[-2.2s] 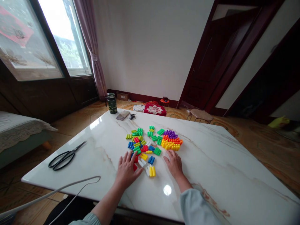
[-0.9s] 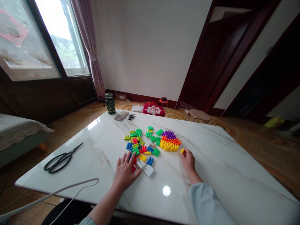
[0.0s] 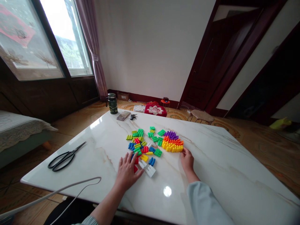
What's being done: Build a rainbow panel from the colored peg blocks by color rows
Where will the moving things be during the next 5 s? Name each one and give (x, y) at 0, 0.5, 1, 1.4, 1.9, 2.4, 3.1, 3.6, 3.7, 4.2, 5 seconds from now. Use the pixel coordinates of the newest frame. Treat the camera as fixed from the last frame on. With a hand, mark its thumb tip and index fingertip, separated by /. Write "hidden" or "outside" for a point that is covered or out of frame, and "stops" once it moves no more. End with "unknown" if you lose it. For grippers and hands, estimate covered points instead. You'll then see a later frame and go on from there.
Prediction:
yellow two-peg block: (144, 157) (144, 157) (151, 155) (157, 153) (181, 152) (179, 151) stops
right hand: (183, 153)/(182, 148) (166, 156)/(163, 154) (145, 157)/(143, 155) (156, 155)/(157, 149) (180, 153)/(182, 152) (181, 160)/(182, 157) (175, 182)/(174, 172) (174, 181)/(174, 172) (175, 182)/(174, 172) (174, 182)/(174, 173) (176, 190)/(172, 174)

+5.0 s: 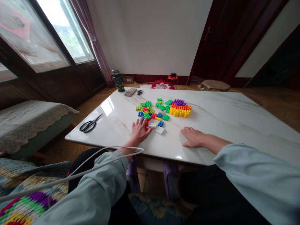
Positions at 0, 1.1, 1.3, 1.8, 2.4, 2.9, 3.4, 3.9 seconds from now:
yellow single-peg block: (158, 119) (158, 119) (158, 119) (160, 119) (171, 117) (181, 117) (185, 116) (185, 116)
left hand: (152, 128)/(147, 118) (146, 106)/(148, 107) (154, 111)/(156, 111) (160, 120)/(162, 119) (171, 117)/(173, 118) (182, 117)/(183, 118) (183, 115)/(186, 116) (182, 115)/(185, 115)
right hand: (183, 144)/(180, 134) (169, 119)/(169, 122) (168, 122)/(170, 126) (168, 122)/(170, 126) (172, 117)/(173, 118) (192, 120)/(194, 114) (189, 120)/(191, 113) (189, 119)/(191, 113)

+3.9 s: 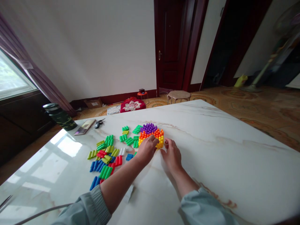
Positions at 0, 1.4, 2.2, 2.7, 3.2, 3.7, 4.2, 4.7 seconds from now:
green four-peg block: (137, 129) (137, 129) (137, 129) (137, 129) (137, 129) (135, 143) (130, 151) (131, 153)
green three-peg block: (126, 128) (126, 128) (126, 128) (125, 130) (124, 140) hidden hidden hidden
left hand: (154, 147)/(158, 145) (138, 133)/(139, 122) (120, 147)/(128, 146) (122, 135)/(128, 127) (120, 141)/(126, 140) (135, 152)/(137, 138) (129, 159)/(133, 148) (98, 141)/(102, 140)
right hand: (164, 150)/(164, 140) (157, 152)/(157, 154) stops

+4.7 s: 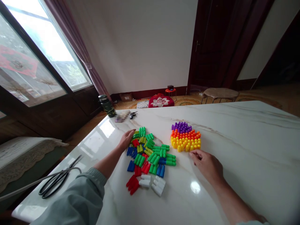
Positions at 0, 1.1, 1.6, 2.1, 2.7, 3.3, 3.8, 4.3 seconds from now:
green three-peg block: hidden hidden hidden hidden (157, 152) (190, 161) (193, 162) (184, 158)
left hand: (134, 131)/(136, 131) (150, 131)/(147, 126) (156, 138)/(157, 136) (151, 201)/(153, 169) (150, 195)/(154, 169) (149, 192)/(153, 170) (149, 191)/(154, 171) (149, 190)/(152, 168)
right hand: (192, 154)/(191, 157) (193, 153)/(193, 155) (182, 161)/(183, 159) (179, 162)/(181, 161) (154, 152)/(155, 145) (188, 163)/(185, 157) (194, 171)/(190, 159) (184, 160)/(183, 160)

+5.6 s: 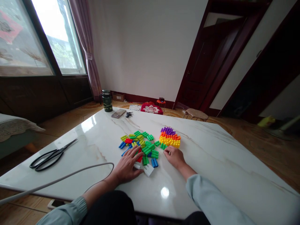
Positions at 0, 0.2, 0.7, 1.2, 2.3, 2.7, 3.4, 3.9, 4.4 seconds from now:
green three-peg block: hidden hidden hidden (148, 149) (174, 149) (170, 149) (170, 148) (170, 147) hidden
right hand: (166, 151)/(165, 153) (164, 153)/(163, 151) (165, 152)/(163, 149) (147, 156)/(144, 145) (174, 152)/(173, 149) (175, 149)/(176, 151) (170, 153)/(168, 151) (170, 153)/(168, 151) (163, 152)/(162, 152)

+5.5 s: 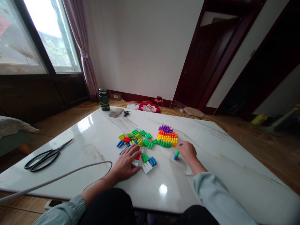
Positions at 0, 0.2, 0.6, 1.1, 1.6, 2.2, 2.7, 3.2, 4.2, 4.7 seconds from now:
green three-peg block: (178, 153) (170, 149) (147, 148) (144, 148) (141, 149) (176, 151) (174, 149) (173, 147) (173, 145) (174, 144)
blue two-peg block: (176, 157) (164, 152) (141, 151) (137, 150) (134, 154) (135, 150) stops
right hand: (179, 146)/(178, 147) (172, 144)/(170, 146) (150, 147)/(149, 146) (147, 145)/(144, 144) (140, 150)/(141, 149) (175, 146)/(175, 149) (176, 151)/(176, 148) (175, 149)/(175, 147) (164, 141)/(161, 140) (143, 137)/(146, 131)

